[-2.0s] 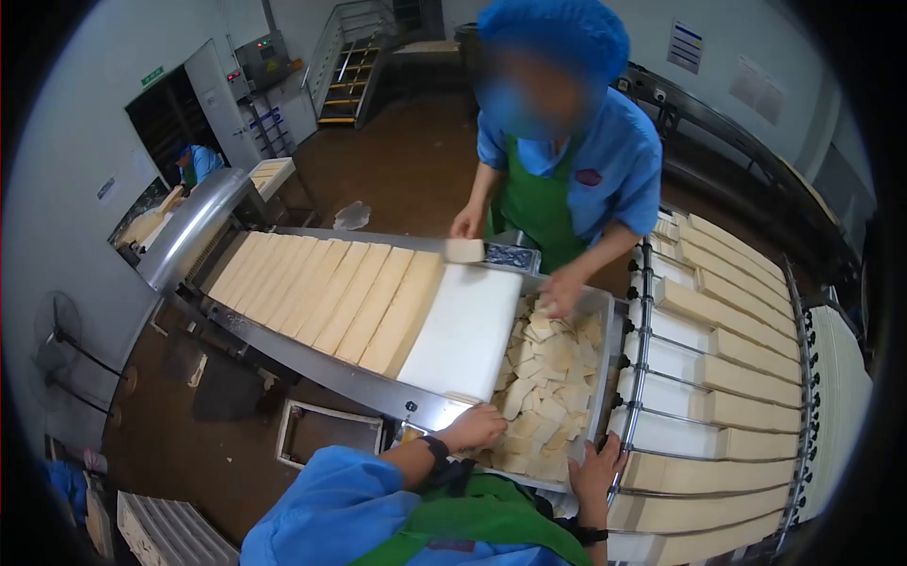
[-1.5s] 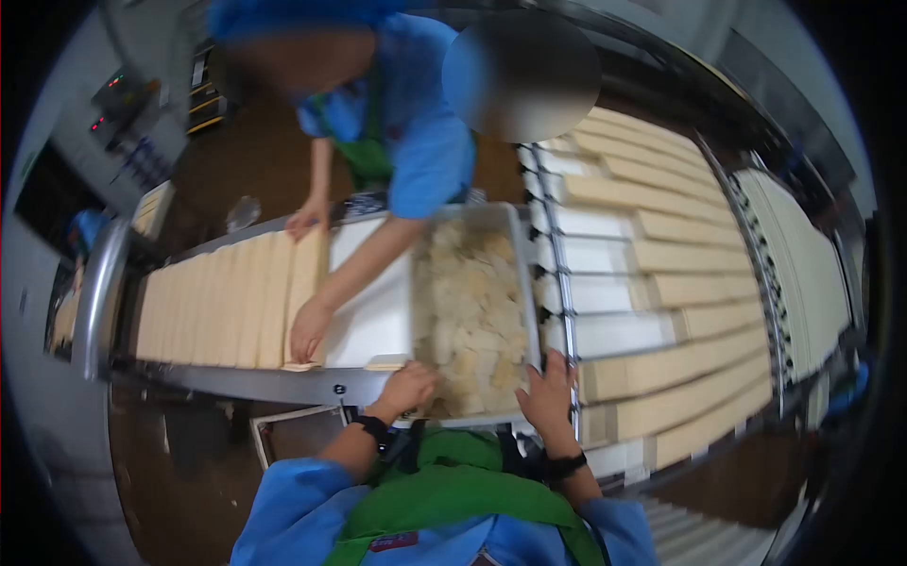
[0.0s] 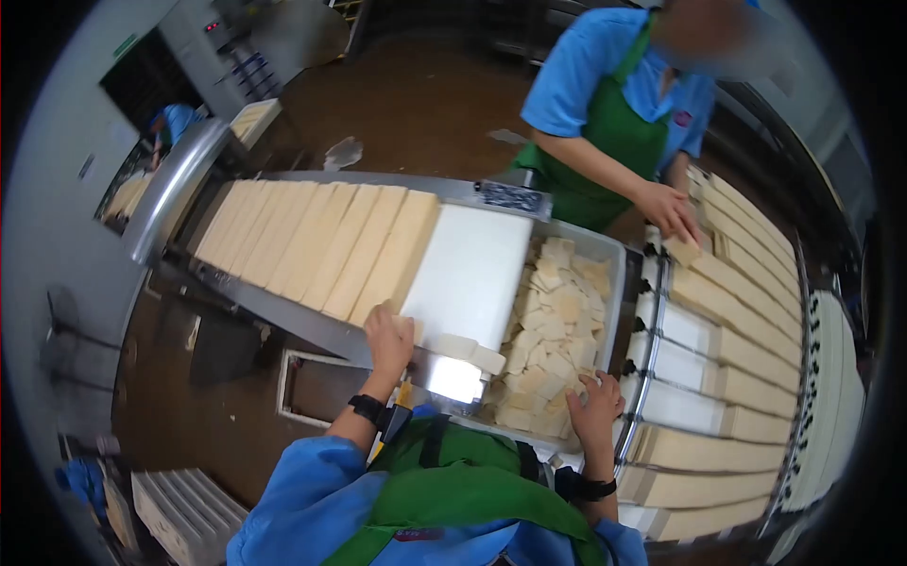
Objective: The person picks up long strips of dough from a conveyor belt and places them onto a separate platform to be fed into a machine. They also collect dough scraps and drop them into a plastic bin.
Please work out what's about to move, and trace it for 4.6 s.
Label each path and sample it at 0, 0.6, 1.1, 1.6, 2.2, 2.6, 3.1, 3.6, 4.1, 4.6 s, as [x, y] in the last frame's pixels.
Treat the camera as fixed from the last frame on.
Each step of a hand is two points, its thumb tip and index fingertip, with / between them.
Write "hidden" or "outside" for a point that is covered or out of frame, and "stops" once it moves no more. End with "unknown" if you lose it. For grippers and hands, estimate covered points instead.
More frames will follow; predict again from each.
long dough strip: [398, 259] [388, 248] [401, 257] [510, 284] [676, 403] [699, 412] stops
small dough scrap: hidden hidden hidden hidden hidden [642, 387] [595, 400] [595, 401] hidden hidden
left hand: [409, 321]/[386, 301] [395, 322]/[365, 308] [401, 325]/[373, 306] [451, 324]/[437, 282] [633, 411]/[659, 378] [629, 397]/[650, 374] [501, 404]/[501, 401] [501, 407]/[502, 403] [505, 404]/[511, 403] [385, 324]/[351, 306]
right hand: [566, 397]/[581, 381] [436, 255]/[455, 231] [428, 217]/[456, 199] [552, 271]/[595, 278] [709, 410]/[720, 421] [642, 411]/[667, 397] [588, 401]/[601, 392] [586, 400]/[599, 391] [587, 400]/[599, 397] [577, 380]/[593, 375]

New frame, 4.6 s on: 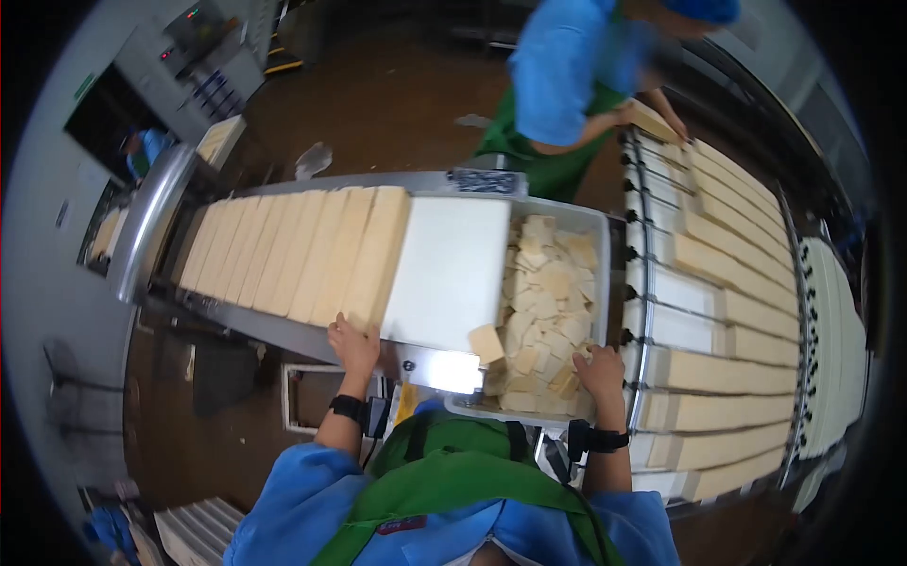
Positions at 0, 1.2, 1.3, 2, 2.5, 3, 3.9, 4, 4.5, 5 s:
long dough strip: [377, 258] [432, 270] [445, 273] [653, 318] [678, 322] [729, 342] [710, 335] stops
left hand: [374, 327]/[338, 314] [406, 329]/[384, 302] [420, 331]/[397, 304] [603, 327]/[619, 281] [639, 324]/[650, 285] [653, 326]/[665, 293] [487, 384]/[490, 382] [483, 384]/[485, 381] [482, 385]/[486, 381] [393, 341]/[397, 337]
right hand: [575, 357]/[591, 349] [456, 224]/[495, 204] [473, 231]/[515, 214] [700, 320]/[709, 333] [722, 330]/[719, 337] [666, 316]/[669, 305] [611, 329]/[611, 324] stops

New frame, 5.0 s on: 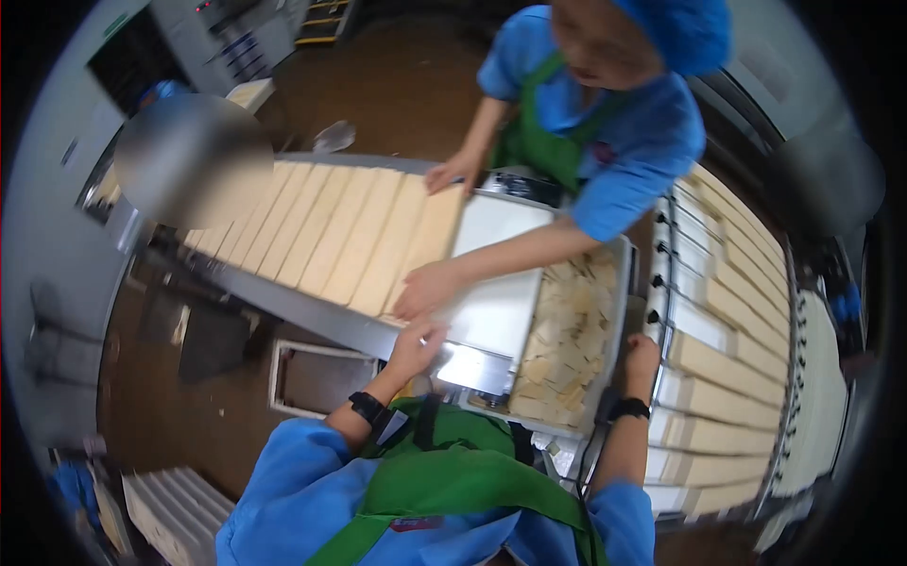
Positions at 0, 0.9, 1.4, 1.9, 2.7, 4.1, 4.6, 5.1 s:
long dough strip: [391, 243] [396, 237] [396, 236] [512, 261] [703, 310] [714, 324] [738, 342] [738, 342]
left hand: [441, 335]/[445, 330] [389, 303]/[360, 287] [389, 309]/[361, 290] [457, 318]/[437, 284] [657, 304]/[674, 276] [524, 369]/[532, 343] [523, 378]/[530, 370] [520, 344]/[502, 329]
right hand: [635, 343]/[631, 341] [465, 258]/[475, 236] [398, 200]/[419, 183] [526, 237]/[568, 238] [720, 324]/[725, 338] [732, 323]/[743, 334] [621, 352]/[631, 335] [623, 342]/[631, 345]

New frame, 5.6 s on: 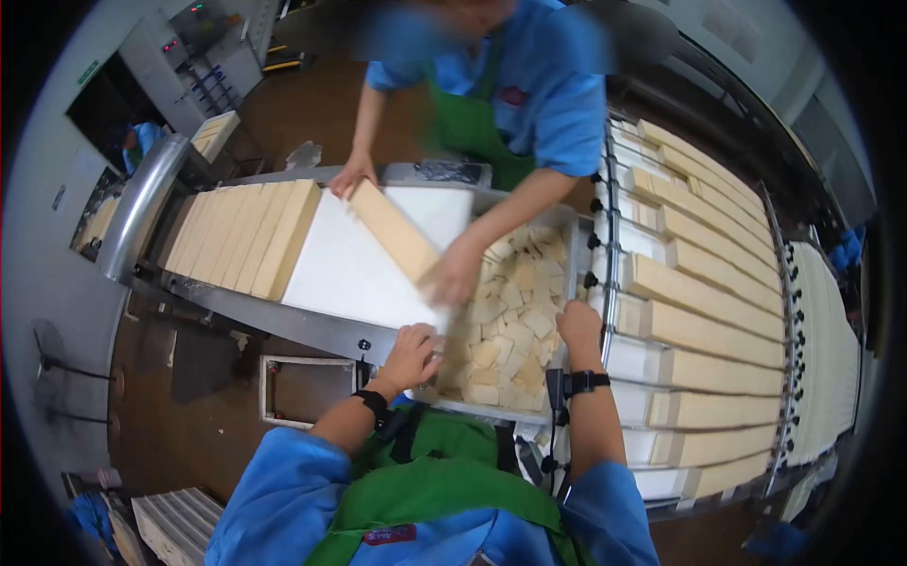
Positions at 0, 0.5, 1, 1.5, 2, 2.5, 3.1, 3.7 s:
long dough strip: [288, 241] [288, 241] [290, 232] [297, 228] [314, 241] [452, 282] [610, 500] [638, 490]
left hand: [437, 359]/[441, 338] [363, 314]/[352, 296] [291, 284]/[264, 276] [297, 285]/[268, 270] [305, 287]/[282, 268] [395, 309]/[386, 268] [530, 501]/[549, 505] [597, 479]/[610, 481]
right hand: [560, 314]/[568, 315] [563, 318]/[565, 316] [463, 276]/[476, 262] [314, 206]/[326, 187] [328, 203]/[355, 179] [504, 260]/[550, 268] [659, 480]/[666, 487] [676, 470]/[692, 485]

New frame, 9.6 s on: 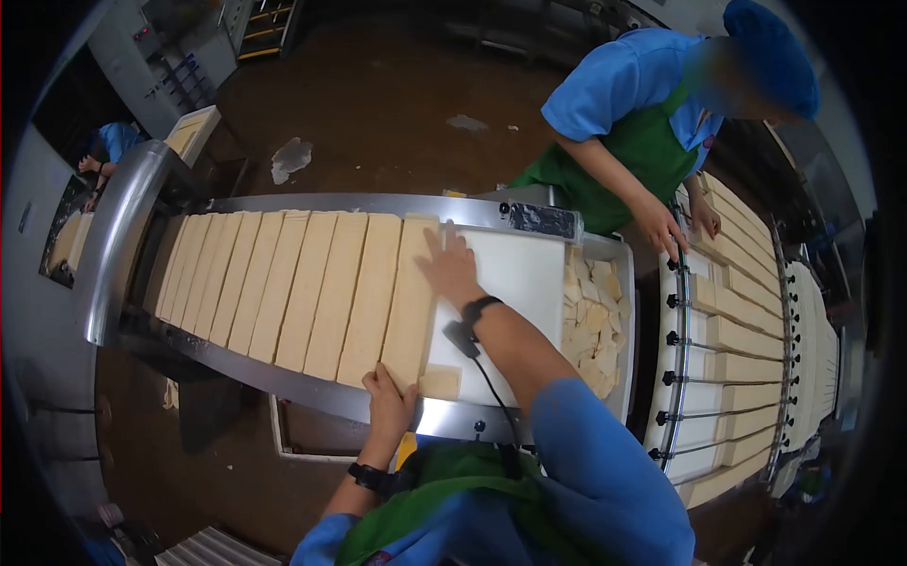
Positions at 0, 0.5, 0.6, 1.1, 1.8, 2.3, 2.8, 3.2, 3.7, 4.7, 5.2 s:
long dough strip: [411, 300] [491, 306] [526, 307] [706, 424] [725, 470] [699, 464] [733, 457] [733, 457] hidden hidden hidden
long dough strip: [336, 296] [336, 296] [336, 296] [336, 296] [336, 296] [336, 296] [336, 296] [393, 295] [394, 301] [674, 405] [706, 435]
small dough scrap: hidden hidden hidden hidden [693, 477] [702, 454] [674, 405] hidden hidden hidden hidden
left hand: [423, 389]/[381, 364] [447, 380]/[415, 346] [466, 376]/[436, 341] [626, 434]/[647, 402] [686, 488]/[704, 475] [693, 463]/[712, 448] [475, 372]/[464, 357] [399, 362]/[353, 354] [410, 364]/[369, 357] [637, 431]/[652, 388] [692, 456]/[708, 433]
right hand: [421, 261]/[434, 232] [489, 256]/[519, 246] [515, 267]/[549, 254] [705, 413]/[711, 423] [724, 450]/[722, 454] [719, 444]/[728, 451] [666, 407]/[670, 389] [526, 340]/[527, 323] [388, 246]/[402, 218] [712, 396]/[718, 408] [729, 418]/[725, 424]

